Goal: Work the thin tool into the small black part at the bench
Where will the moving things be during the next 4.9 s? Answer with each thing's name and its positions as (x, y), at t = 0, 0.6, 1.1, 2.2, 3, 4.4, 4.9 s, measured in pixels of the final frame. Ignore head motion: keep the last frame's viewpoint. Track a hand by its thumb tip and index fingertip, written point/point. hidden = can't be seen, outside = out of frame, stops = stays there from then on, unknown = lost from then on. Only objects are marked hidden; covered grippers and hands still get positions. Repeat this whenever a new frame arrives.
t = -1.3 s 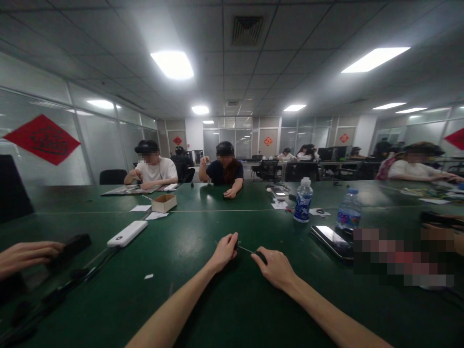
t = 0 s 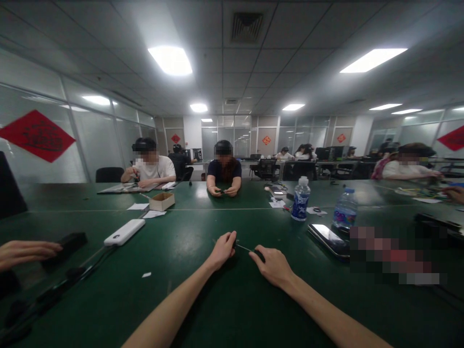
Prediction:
thin black-handled tool: (252, 251) (253, 250) (260, 244) (254, 252) (255, 252) (253, 253) (254, 249)
right hand: (251, 252)/(253, 258) (251, 251)/(254, 257) (258, 244)/(258, 252) (252, 251)/(253, 258) (253, 252)/(255, 258) (250, 253)/(252, 261) (253, 247)/(254, 256)

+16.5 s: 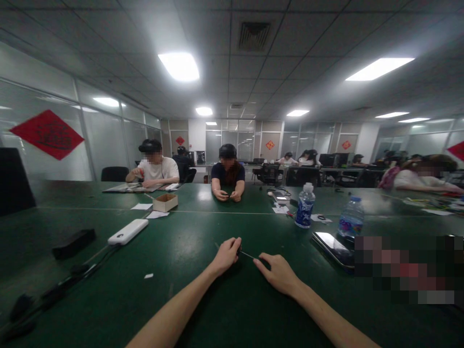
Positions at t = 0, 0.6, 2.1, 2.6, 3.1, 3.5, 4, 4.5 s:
left hand: (241, 237)/(241, 248) (239, 234)/(238, 246) (239, 234)/(240, 247) (238, 234)/(241, 247) (239, 234)/(240, 246) (240, 235)/(241, 247) (241, 235)/(241, 246) (248, 244)/(244, 253)
right hand: (254, 258)/(256, 266) (254, 256)/(255, 262) (255, 255)/(258, 263) (254, 258)/(256, 266) (254, 258)/(256, 265) (254, 258)/(256, 266) (254, 258)/(256, 265) (258, 251)/(265, 270)

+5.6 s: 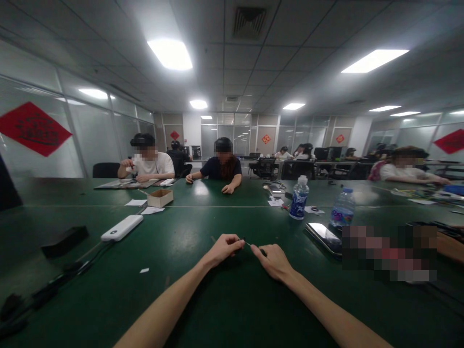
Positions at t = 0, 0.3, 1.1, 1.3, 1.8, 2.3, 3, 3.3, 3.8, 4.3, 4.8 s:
thin black-handled tool: (256, 247) (256, 247) (256, 250) (256, 249) (256, 250) (257, 251) (257, 250) (247, 264) (256, 248) stops
right hand: (251, 244)/(263, 265) (251, 244)/(263, 265) (251, 246)/(263, 265) (251, 246)/(263, 265) (251, 247)/(263, 265) (252, 247)/(263, 262) (252, 251)/(265, 259) (241, 264)/(255, 269) (251, 245)/(263, 262) stops

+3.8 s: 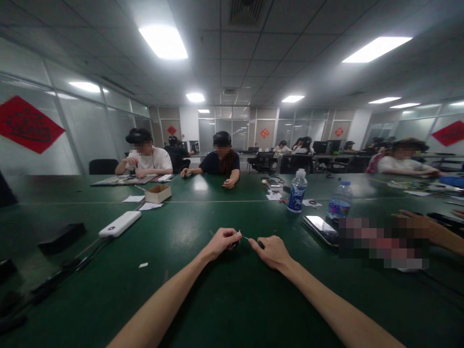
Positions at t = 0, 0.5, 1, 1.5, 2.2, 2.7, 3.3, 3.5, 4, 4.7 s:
thin black-handled tool: (254, 242) (255, 242) (255, 243) (247, 263) (255, 241) (255, 243) (257, 245) (253, 254) (261, 235) (261, 236)
left hand: (243, 234)/(239, 243) (243, 236)/(239, 243) (244, 238)/(240, 244) (238, 228)/(236, 238) (243, 234)/(238, 243) (244, 237)/(239, 244) (245, 237)/(240, 245) (237, 226)/(234, 237) (248, 241)/(241, 247) (249, 243)/(242, 249)
right hand: (250, 238)/(261, 255) (249, 239)/(261, 255) (250, 241)/(262, 255) (241, 263)/(257, 265) (249, 238)/(261, 254) (250, 240)/(262, 256) (251, 246)/(265, 254) (246, 254)/(260, 261) (249, 244)/(257, 244) (248, 245)/(257, 243)

